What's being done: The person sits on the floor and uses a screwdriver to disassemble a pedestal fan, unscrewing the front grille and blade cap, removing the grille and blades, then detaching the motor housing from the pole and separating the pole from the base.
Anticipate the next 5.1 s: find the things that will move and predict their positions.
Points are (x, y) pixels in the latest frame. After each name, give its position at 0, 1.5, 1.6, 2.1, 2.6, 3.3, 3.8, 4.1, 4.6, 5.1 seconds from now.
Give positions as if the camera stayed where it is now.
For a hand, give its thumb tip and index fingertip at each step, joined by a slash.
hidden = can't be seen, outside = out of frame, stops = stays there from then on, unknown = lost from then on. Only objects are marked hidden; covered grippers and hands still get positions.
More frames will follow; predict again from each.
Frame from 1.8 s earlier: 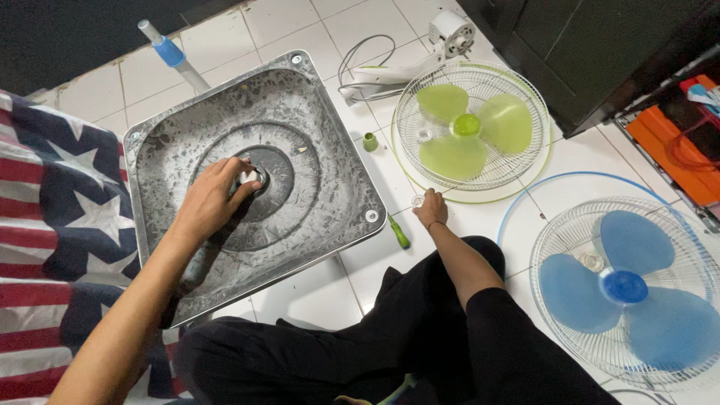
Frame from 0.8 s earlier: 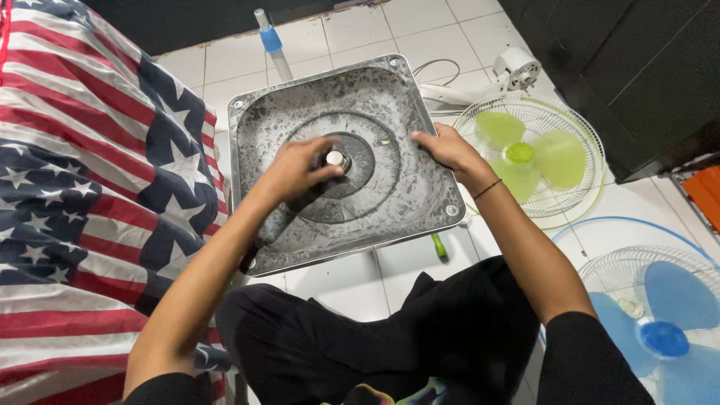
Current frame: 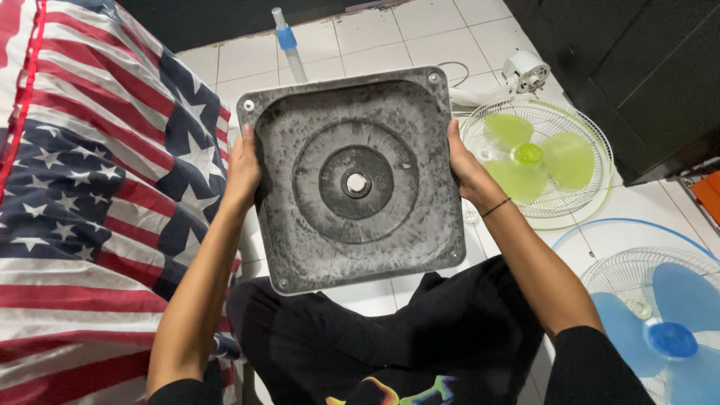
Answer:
square white fan base with grey underside: (356, 182) (353, 197) (353, 196) (355, 199) (351, 211) (352, 226) (360, 220) (359, 221) stops
white fan pole with threaded tip: (357, 182) (341, 109) (341, 109) (342, 112) (340, 115) (339, 116) (339, 124) (338, 146) (332, 163) (336, 174)
left hand: (244, 128)/(262, 136) (251, 194)/(268, 207) (255, 195)/(270, 209) (259, 196)/(275, 208) (257, 214)/(284, 216) (285, 221)/(288, 233) (310, 221)/(300, 226) (336, 196)/(308, 181) (351, 173)/(336, 166) (353, 180)/(337, 176)
right hand: (453, 117)/(423, 132) (430, 159)/(429, 181) (429, 159)/(427, 181) (425, 162)/(416, 179) (401, 224)/(397, 181) (394, 238)/(376, 221) (394, 252)/(366, 232) (391, 261)/(365, 245) (382, 267)/(359, 250) (378, 278)/(367, 244)

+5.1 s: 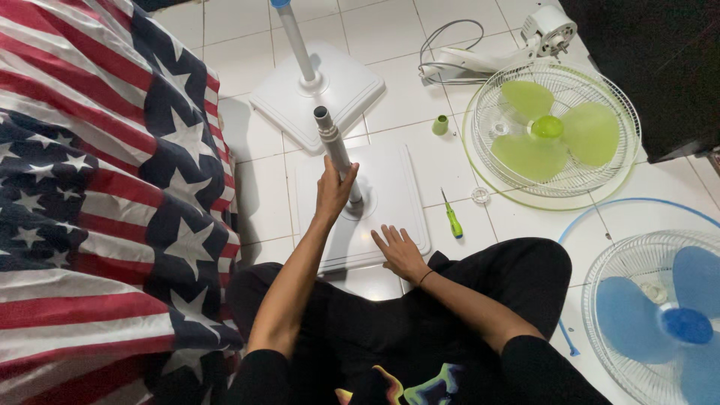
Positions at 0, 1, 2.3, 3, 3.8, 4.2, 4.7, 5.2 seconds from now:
white fan pole with threaded tip: (339, 158) (346, 166) (345, 167) (344, 172) (344, 172) (348, 171) stops
left hand: (357, 165)/(340, 160) (355, 177)/(354, 168) (371, 230)/(340, 198) (370, 225)/(340, 198) (369, 219)/(346, 196) (372, 229)/(342, 197) (370, 221)/(352, 199) (372, 230)/(343, 196)
right hand: (384, 266)/(373, 231) (315, 149)/(328, 154) (333, 179)/(338, 181) (330, 175)/(339, 177) (324, 176)/(343, 176) (335, 178)/(341, 178) (327, 184)/(347, 179) (339, 190)/(344, 190)

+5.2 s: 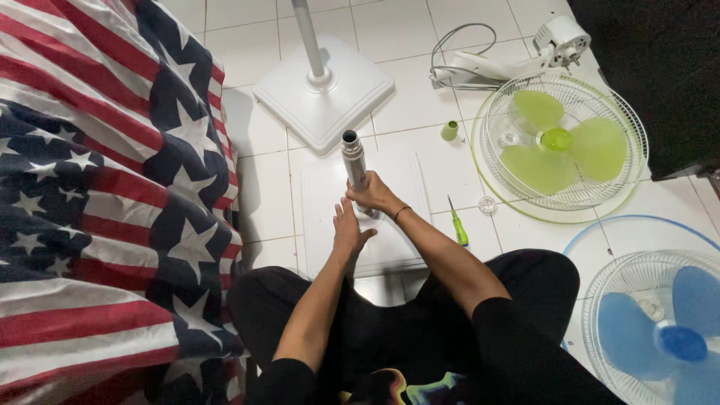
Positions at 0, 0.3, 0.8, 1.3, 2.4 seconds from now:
white fan pole with threaded tip: (357, 171) (353, 175) (355, 173) (357, 171) (374, 145)
right hand: (345, 192)/(350, 192) (340, 191)/(354, 188) (347, 190)/(351, 192) (346, 188)/(352, 181) (358, 158)/(364, 162)

